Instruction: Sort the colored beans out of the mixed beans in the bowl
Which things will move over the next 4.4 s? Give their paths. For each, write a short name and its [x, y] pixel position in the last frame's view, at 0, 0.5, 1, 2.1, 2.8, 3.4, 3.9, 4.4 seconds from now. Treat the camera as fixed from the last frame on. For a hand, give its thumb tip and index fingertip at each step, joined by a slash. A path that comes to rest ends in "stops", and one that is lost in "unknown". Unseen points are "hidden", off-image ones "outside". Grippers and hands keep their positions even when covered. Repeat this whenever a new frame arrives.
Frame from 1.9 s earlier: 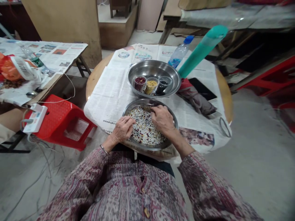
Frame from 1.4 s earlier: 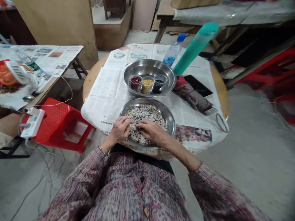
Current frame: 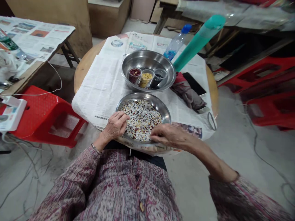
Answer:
right hand: [150, 135]/[151, 139] [139, 133]/[133, 134] [149, 115]/[147, 110] [144, 122]/[139, 118] [125, 126]/[119, 121] [150, 118]/[146, 119] [150, 109]/[145, 108] [150, 107]/[145, 105]

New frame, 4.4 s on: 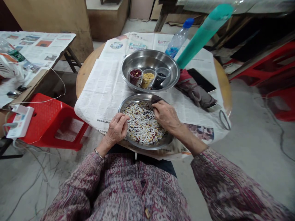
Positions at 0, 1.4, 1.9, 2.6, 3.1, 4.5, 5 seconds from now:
mixed beans: [143, 122] [144, 124] [141, 121] [145, 120] [142, 122] [147, 118] [145, 116]
left hand: [125, 122]/[131, 120] [125, 122]/[131, 121] [125, 122]/[131, 120] [125, 121]/[130, 120] [125, 121]/[130, 120] [141, 124]/[145, 127] [152, 128]/[156, 128]
right hand: [153, 109]/[148, 106] [138, 115]/[133, 115] [147, 121]/[143, 120] [134, 125]/[129, 126] [142, 115]/[139, 115] [161, 131]/[157, 130] [163, 132]/[163, 122]

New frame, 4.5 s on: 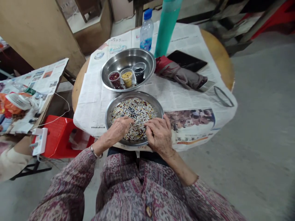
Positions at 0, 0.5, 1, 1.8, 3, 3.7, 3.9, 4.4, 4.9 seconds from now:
left hand: [130, 124]/[135, 125] [141, 125]/[146, 124] [133, 127]/[134, 118] [139, 110]/[142, 109] [135, 129]/[136, 129] [148, 124]/[150, 122] [144, 117]/[147, 115] [129, 122]/[130, 120] [130, 122]/[132, 123]
right hand: [147, 127]/[143, 127] [150, 128]/[146, 118] [150, 128]/[145, 118] [150, 128]/[146, 117] [151, 127]/[152, 114] stops

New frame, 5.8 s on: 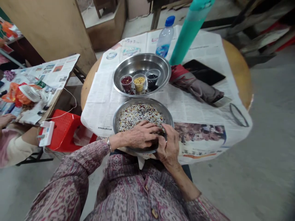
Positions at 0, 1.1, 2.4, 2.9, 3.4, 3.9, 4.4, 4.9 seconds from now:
mixed beans: [141, 120] [140, 123] [140, 124] [137, 124] [138, 126] [139, 123] [137, 125] [138, 126]
left hand: [153, 141]/[155, 139] [152, 129]/[151, 129] [125, 132]/[126, 135] [125, 132]/[126, 135] [125, 132]/[127, 135] [124, 131]/[126, 130] [123, 130]/[124, 128] [123, 131]/[124, 127]
right hand: [161, 137]/[162, 125] [161, 138]/[161, 125] [123, 127]/[120, 125] [137, 134]/[133, 126] [139, 117]/[139, 112] [130, 136]/[126, 138] [140, 128]/[137, 125] [134, 123]/[127, 124]

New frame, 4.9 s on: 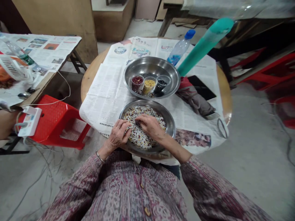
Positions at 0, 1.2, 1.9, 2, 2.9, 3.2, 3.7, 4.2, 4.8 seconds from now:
right hand: [139, 123]/[132, 123] [140, 124]/[134, 124] [130, 133]/[128, 131] [140, 124]/[138, 125] [156, 124]/[154, 121] [145, 135]/[140, 133] [143, 134]/[139, 135] [126, 123]/[125, 121] [153, 130]/[151, 128]

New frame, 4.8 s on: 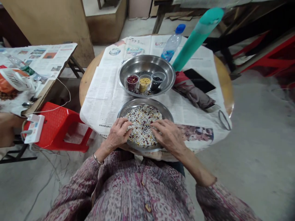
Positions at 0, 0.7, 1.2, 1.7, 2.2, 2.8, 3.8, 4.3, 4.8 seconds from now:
left hand: [131, 129]/[131, 126] [150, 119]/[153, 112] [142, 128]/[147, 129] [144, 124]/[151, 124] [139, 125]/[142, 121] [148, 124]/[155, 122] [141, 122]/[141, 114] [155, 128]/[161, 123] [137, 124]/[138, 125]
right hand: [152, 128]/[150, 126] [158, 134]/[155, 133] [159, 134]/[155, 130] [161, 133]/[157, 126] [160, 133]/[157, 126] [161, 133]/[159, 126] stops

